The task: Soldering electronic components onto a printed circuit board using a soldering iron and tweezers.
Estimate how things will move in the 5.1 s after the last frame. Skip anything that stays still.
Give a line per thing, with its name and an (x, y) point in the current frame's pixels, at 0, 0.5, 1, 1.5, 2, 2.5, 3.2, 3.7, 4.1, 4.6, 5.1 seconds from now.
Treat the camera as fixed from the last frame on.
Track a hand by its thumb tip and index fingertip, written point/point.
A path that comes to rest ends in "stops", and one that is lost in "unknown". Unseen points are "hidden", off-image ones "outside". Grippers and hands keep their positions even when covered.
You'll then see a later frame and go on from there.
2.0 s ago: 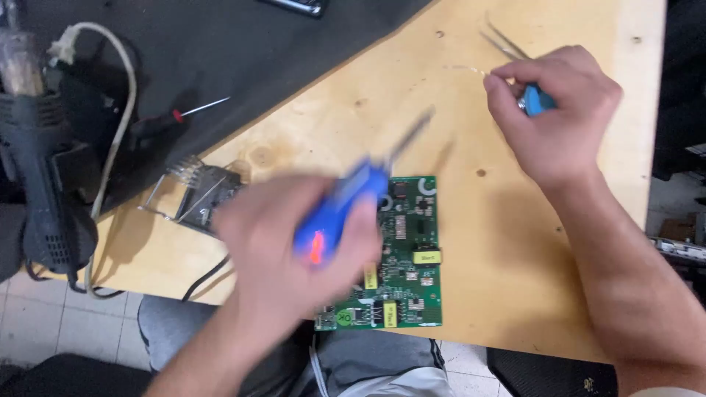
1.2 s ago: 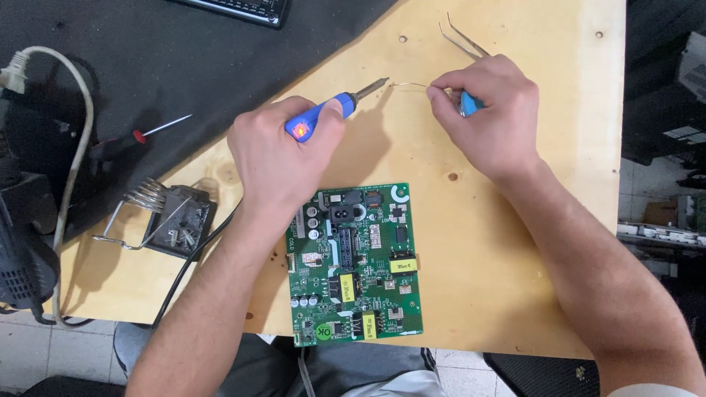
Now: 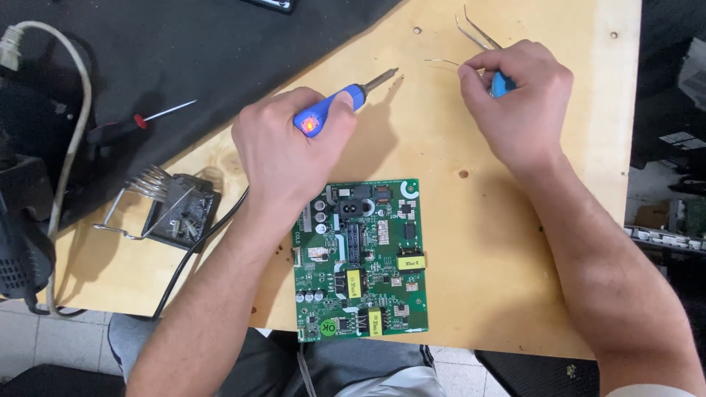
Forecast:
blue soldering iron: (341, 103) (336, 100) (236, 324) (267, 340) (273, 332) stops
blue spool of solder wire: (501, 84) (497, 87) (441, 188) (409, 240) (404, 245) (403, 247) (401, 247) (406, 244) (406, 242) (403, 247) (403, 247)
left hand: (342, 97)/(318, 140) (334, 94)/(314, 140) (232, 357)/(232, 303) (270, 355)/(270, 328) (277, 347)/(273, 328) stops
right hand: (476, 69)/(467, 77) (472, 72)/(464, 81) (391, 185)/(401, 191) (373, 223)/(377, 235) (371, 225)/(373, 236) (367, 225)/(371, 237) (367, 222)/(372, 239) (370, 219)/(376, 233) (371, 218)/(376, 232) (368, 224)/(372, 238) (368, 222)/(376, 240)

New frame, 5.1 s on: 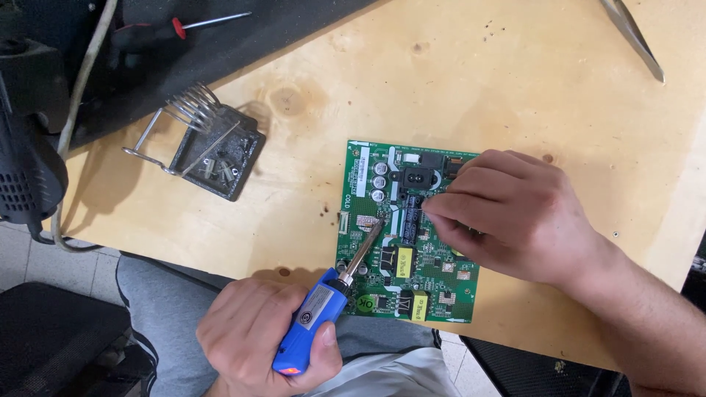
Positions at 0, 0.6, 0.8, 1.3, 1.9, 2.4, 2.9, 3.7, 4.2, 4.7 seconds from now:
blue soldering iron: (320, 302) (317, 304) (317, 303) (319, 303) (319, 303) (319, 302) (316, 304) (315, 304) (315, 298) (303, 317)
blue spool of solder wire: (470, 229) (474, 228) (475, 228) (475, 228) (475, 228) (475, 228) (476, 228) (476, 228) (475, 227) (533, 188)
left hand: (329, 319)/(313, 298) (326, 319)/(314, 296) (325, 320)/(309, 298) (327, 319)/(315, 298) (326, 318)/(314, 296) (326, 319)/(316, 294) (324, 322)/(310, 300) (324, 322)/(312, 297) (325, 317)/(312, 285) (314, 344)/(294, 314)
right hand: (431, 194)/(437, 215) (434, 198)/(435, 210) (434, 195)/(437, 211) (433, 197)/(436, 211) (433, 196)/(437, 210) (433, 198)/(436, 210) (433, 199)/(436, 209) (433, 197)/(437, 209) (433, 195)/(438, 209) (483, 161)/(485, 170)

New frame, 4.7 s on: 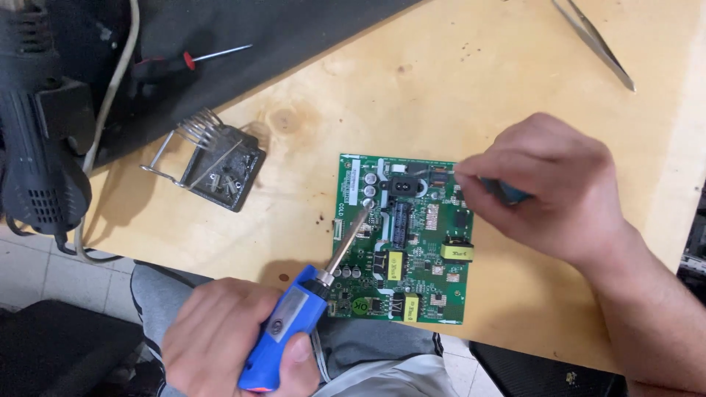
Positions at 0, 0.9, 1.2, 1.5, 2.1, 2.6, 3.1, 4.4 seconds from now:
blue soldering iron: (296, 309) (286, 298) (259, 269) (236, 253) (286, 297) (289, 287) (288, 292) (438, 35)
blue spool of solder wire: (509, 192) (495, 193) (494, 194) (496, 194) (480, 211) (459, 227) (462, 226) (596, 72)
left hand: (303, 330)/(289, 308) (274, 308)/(278, 292) (226, 273)/(261, 271) (191, 245)/(241, 274) (286, 307)/(285, 288) (292, 293)/(291, 284) (290, 299)/(291, 288) (437, 15)/(402, 65)
right hand: (463, 168)/(464, 176) (454, 172)/(454, 184) (452, 172)/(450, 182) (454, 170)/(453, 184) (440, 191)/(444, 196) (419, 202)/(423, 208) (423, 198)/(428, 209) (575, 42)/(561, 50)

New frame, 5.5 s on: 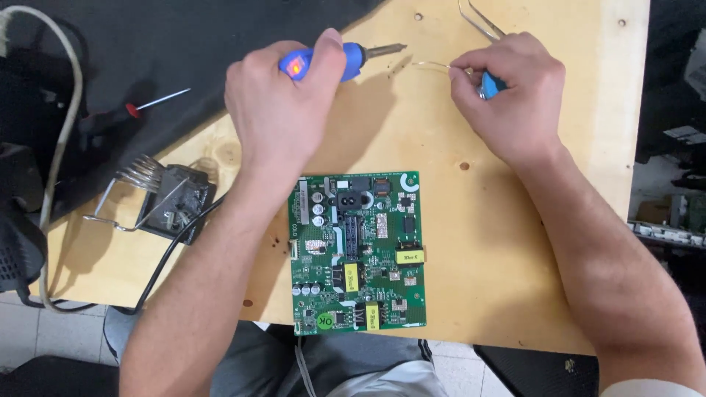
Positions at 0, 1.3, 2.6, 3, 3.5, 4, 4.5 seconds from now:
blue soldering iron: (342, 61) (228, 354) (268, 327) stops
blue spool of solder wire: (490, 85) (422, 212) (402, 240) stops
left hand: (329, 38)/(304, 102) (215, 392)/(238, 348) (270, 339)/(274, 321) stops
right hand: (464, 65)/(456, 74) (379, 205)/(384, 206) (363, 227)/(369, 227) stops

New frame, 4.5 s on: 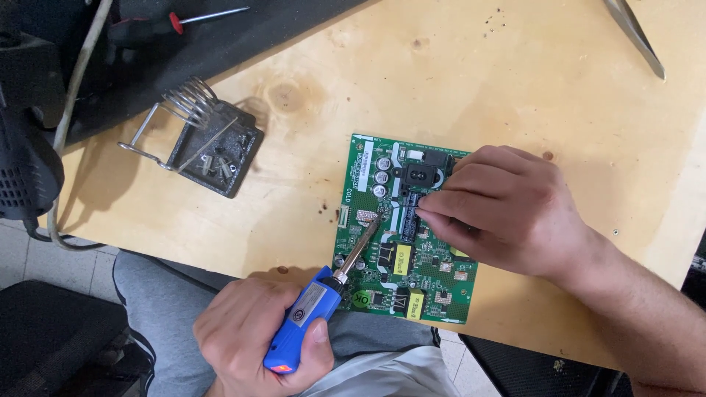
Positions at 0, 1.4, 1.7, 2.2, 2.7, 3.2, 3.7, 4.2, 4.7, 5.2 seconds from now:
blue soldering iron: (312, 301) (319, 305) (316, 302) (316, 303) (313, 312) (282, 292) (322, 135) outside outside (273, 205)
blue spool of solder wire: (466, 225) (469, 224) (469, 223) (470, 223) (477, 219) (548, 162) (628, 91) (657, 49) (657, 47) (582, 114)
left hand: (320, 315)/(317, 292) (326, 318)/(317, 299) (323, 317)/(321, 291) (325, 316)/(319, 296) (319, 330)/(306, 314) (257, 310)/(277, 298) (286, 77)/(320, 162) outside/(415, 2) outside/(407, 9) (228, 214)/(277, 211)
right hand: (417, 202)/(430, 209) (421, 201)/(431, 205) (422, 198)/(433, 205) (422, 198)/(433, 205) (426, 197)/(438, 202) (489, 135)/(497, 145) (581, 43)/(576, 63) (629, 6)/(625, 15) (627, 5)/(624, 14) (519, 83)/(527, 91)

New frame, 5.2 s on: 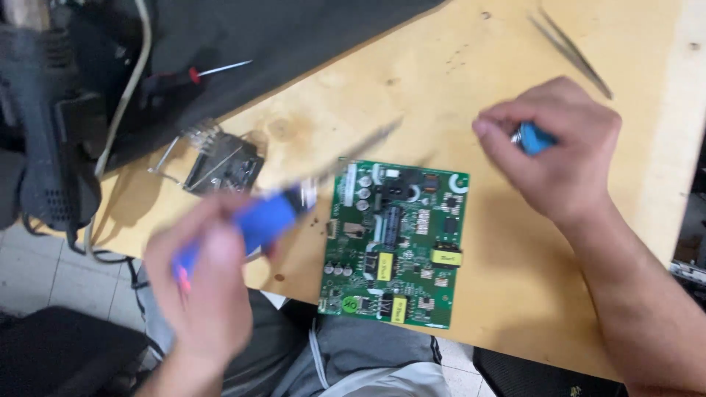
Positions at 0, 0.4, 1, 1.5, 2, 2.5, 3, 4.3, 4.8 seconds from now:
blue soldering iron: (265, 218) (288, 312) (303, 298) (307, 300) (307, 300) (312, 302) stops
blue spool of solder wire: (532, 138) (448, 234) (445, 233) (443, 234) (444, 235) (443, 236) (443, 235) (451, 229) (450, 229)
left hand: (228, 223)/(270, 224) (287, 321)/(302, 296) (307, 309)/(300, 303) (312, 313)/(301, 301) (313, 311)/(301, 304) (317, 313)/(310, 294) stops
right hand: (478, 115)/(484, 121) (408, 218)/(417, 224) (407, 214)/(415, 219) (406, 210)/(413, 221) (407, 207)/(415, 224) (406, 209)/(414, 224) (405, 210)/(414, 223) (411, 204)/(420, 217) (411, 205)/(420, 216)

